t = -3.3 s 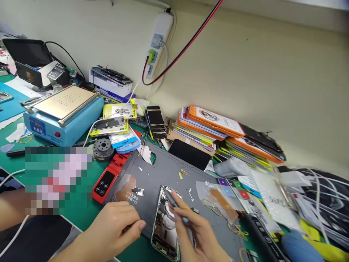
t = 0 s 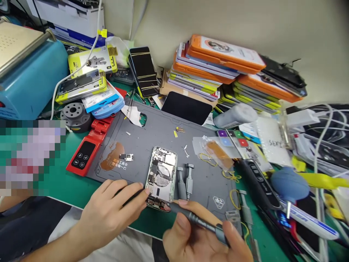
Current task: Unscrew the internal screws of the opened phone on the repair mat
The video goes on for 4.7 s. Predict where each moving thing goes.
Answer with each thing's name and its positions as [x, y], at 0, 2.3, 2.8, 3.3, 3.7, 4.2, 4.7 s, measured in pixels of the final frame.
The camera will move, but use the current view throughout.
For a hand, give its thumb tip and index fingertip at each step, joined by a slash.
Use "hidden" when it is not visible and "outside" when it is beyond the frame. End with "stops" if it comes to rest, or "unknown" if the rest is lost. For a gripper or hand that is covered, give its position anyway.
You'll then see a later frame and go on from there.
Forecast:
gray precision screwdriver: [195, 219] hidden [150, 153] [161, 157] [147, 159] [154, 179] [153, 182]

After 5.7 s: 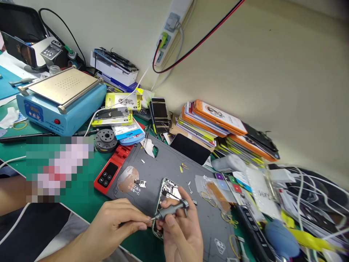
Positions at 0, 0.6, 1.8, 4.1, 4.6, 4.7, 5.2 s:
gray precision screwdriver: [170, 210] [168, 211] [181, 230] outside [202, 233] [194, 225] [161, 190]
left hand: [146, 225]/[154, 225] [148, 229]/[156, 228] [146, 223]/[154, 230] [168, 215]/[166, 216] [165, 215]/[169, 212] [164, 218]/[167, 217] [145, 208]/[128, 223]
right hand: [171, 206]/[178, 189] [171, 206]/[175, 187] [176, 230]/[198, 223] outside unknown

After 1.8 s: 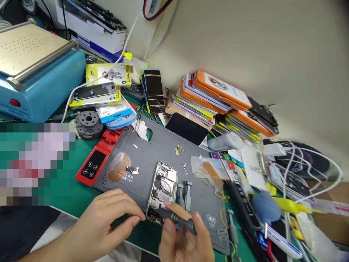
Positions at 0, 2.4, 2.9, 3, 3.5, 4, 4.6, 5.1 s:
gray precision screwdriver: [174, 218] [235, 250] [195, 215] [188, 209] [153, 177] [145, 169] [171, 203] [173, 203]
left hand: [136, 215]/[145, 221] [161, 202]/[159, 203] [157, 202]/[161, 199] [156, 207]/[160, 204] [135, 200]/[116, 217] [132, 202]/[114, 216] [142, 209]/[148, 204] [145, 214]/[155, 209]
right hand: [168, 217]/[194, 212] [235, 250]/[272, 242] unknown

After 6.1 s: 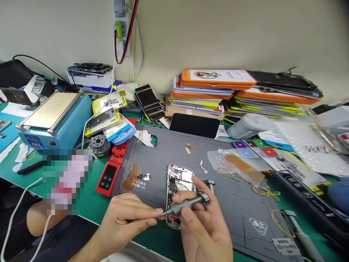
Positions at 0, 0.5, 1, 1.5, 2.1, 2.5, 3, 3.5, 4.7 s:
gray precision screwdriver: [185, 205] [185, 205] [185, 206] [185, 206] [183, 206] [184, 205] [229, 219] [207, 209] [193, 206]
left hand: [158, 221]/[168, 213] [160, 222]/[167, 216] [160, 225]/[169, 219] [160, 226]/[169, 218] [162, 226]/[169, 219] [161, 226]/[167, 213] [166, 211]/[173, 202] [159, 210]/[172, 202] [156, 211]/[170, 202]
right hand: [185, 201]/[192, 180] [185, 201]/[191, 180] [187, 201]/[191, 180] [188, 202]/[191, 181] [185, 197]/[189, 180] [191, 197]/[191, 177] [212, 208]/[256, 207] [196, 204]/[209, 196] [189, 204]/[198, 194]

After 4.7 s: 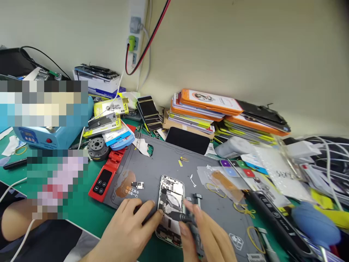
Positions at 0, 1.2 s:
gray precision screwdriver: [184, 218] [177, 219]
right hand: [180, 216]/[191, 207] [182, 219]/[181, 201]

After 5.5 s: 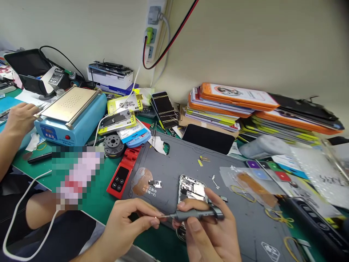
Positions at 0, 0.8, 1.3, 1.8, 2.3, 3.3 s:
gray precision screwdriver: [194, 215] [189, 214] [188, 212] [187, 213] [243, 235] [210, 220]
left hand: [161, 218]/[160, 217] [164, 228]/[165, 227] [165, 230]/[165, 231] [169, 238]/[169, 236] [166, 227]/[175, 234] [166, 228]/[174, 235]
right hand: [195, 208]/[203, 192] [190, 210]/[195, 188] [188, 207]/[192, 186] [191, 207]/[187, 184] [229, 224]/[265, 225] [202, 220]/[213, 207]

